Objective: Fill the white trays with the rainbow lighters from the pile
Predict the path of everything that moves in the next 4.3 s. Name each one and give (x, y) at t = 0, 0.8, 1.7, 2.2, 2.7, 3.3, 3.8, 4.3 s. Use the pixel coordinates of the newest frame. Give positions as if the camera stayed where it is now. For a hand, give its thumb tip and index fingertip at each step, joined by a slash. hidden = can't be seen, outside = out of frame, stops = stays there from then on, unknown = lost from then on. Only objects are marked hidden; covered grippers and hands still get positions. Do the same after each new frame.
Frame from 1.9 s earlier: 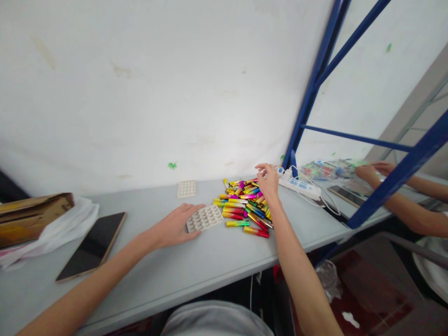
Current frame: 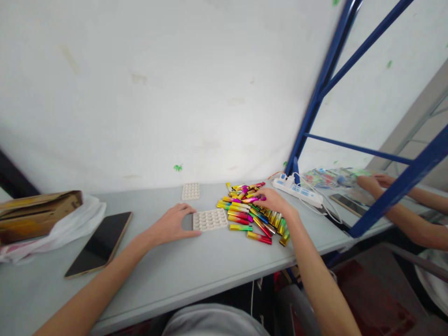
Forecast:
pink and gold lighter: hidden hidden (216, 198) (218, 200) (212, 197) (205, 207) (200, 207) (200, 207)

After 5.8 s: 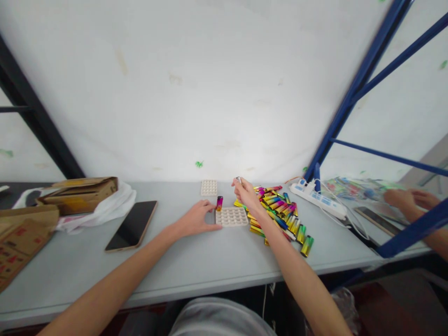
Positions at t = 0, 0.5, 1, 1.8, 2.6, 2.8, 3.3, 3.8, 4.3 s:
silver and gold lighter: (240, 183) (238, 193) (238, 194) (228, 206) (220, 206) stops
pink and gold lighter: hidden hidden hidden hidden hidden hidden (246, 188) (243, 198) (240, 196)
right hand: (233, 179)/(235, 187) (231, 191)/(237, 202) (231, 192)/(238, 203) (222, 200)/(231, 207) (230, 196)/(234, 203) (246, 198)/(247, 199) (245, 189)/(245, 189) (240, 185)/(239, 196) (231, 192)/(239, 204)

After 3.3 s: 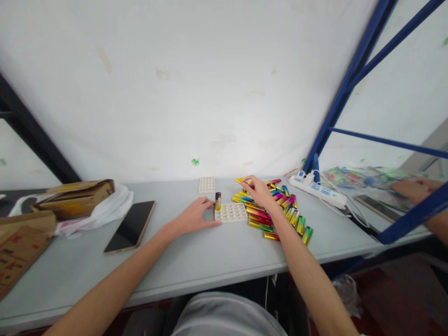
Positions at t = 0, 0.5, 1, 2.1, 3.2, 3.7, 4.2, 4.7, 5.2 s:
pink and gold lighter: (244, 183) (240, 193) (237, 192) (234, 192) (219, 206) stops
right hand: (242, 185)/(243, 184) (236, 180)/(236, 192) (228, 188)/(237, 199) (227, 189)/(232, 197) (220, 199)/(226, 203) (247, 196)/(246, 198) (250, 195)/(248, 195) (239, 180)/(245, 190) (233, 182)/(233, 190)

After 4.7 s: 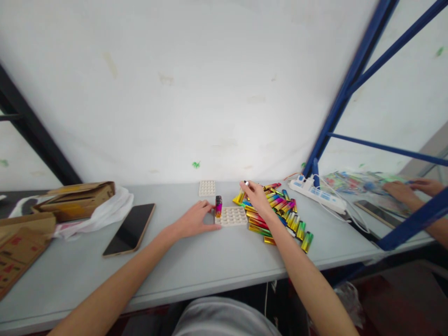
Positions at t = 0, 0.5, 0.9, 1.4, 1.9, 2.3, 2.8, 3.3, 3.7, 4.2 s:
silver and gold lighter: (246, 186) (240, 188) (240, 194) (237, 195) (235, 196) (222, 211) (220, 212) stops
right hand: (240, 184)/(246, 194) (234, 186)/(234, 194) (233, 191)/(241, 202) (229, 193)/(238, 203) (228, 192)/(231, 201) (220, 206)/(228, 214) (216, 216)/(225, 219) (248, 173)/(232, 181) (237, 190)/(225, 189) (260, 188)/(262, 191)

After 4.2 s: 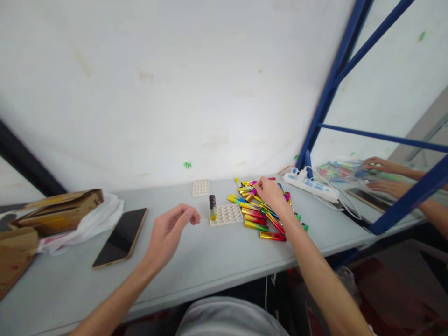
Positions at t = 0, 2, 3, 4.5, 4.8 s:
pink and gold lighter: hidden (230, 191) hidden (201, 220) (201, 220)
left hand: (196, 209)/(201, 218) (216, 228)/(211, 216) stops
right hand: (254, 184)/(256, 186) (227, 187)/(232, 199) unknown

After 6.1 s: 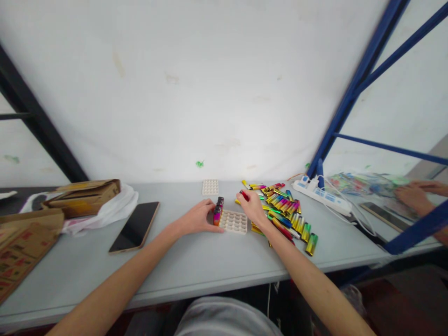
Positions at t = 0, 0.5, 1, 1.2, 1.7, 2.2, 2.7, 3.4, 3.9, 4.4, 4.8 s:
red and gold lighter: (244, 195) (242, 197) (240, 192) (233, 200) (228, 204) stops
green and gold lighter: hidden hidden hidden hidden hidden hidden hidden (253, 187) (248, 191) stops
right hand: (236, 193)/(244, 202) (233, 194)/(242, 204) (234, 191)/(236, 199) (228, 197)/(233, 205) (226, 205)/(229, 208) (253, 189)/(249, 188) (254, 199)/(253, 194) (253, 189)/(251, 188) (245, 183)/(243, 190) (235, 187)/(235, 192) (235, 195)/(228, 193)

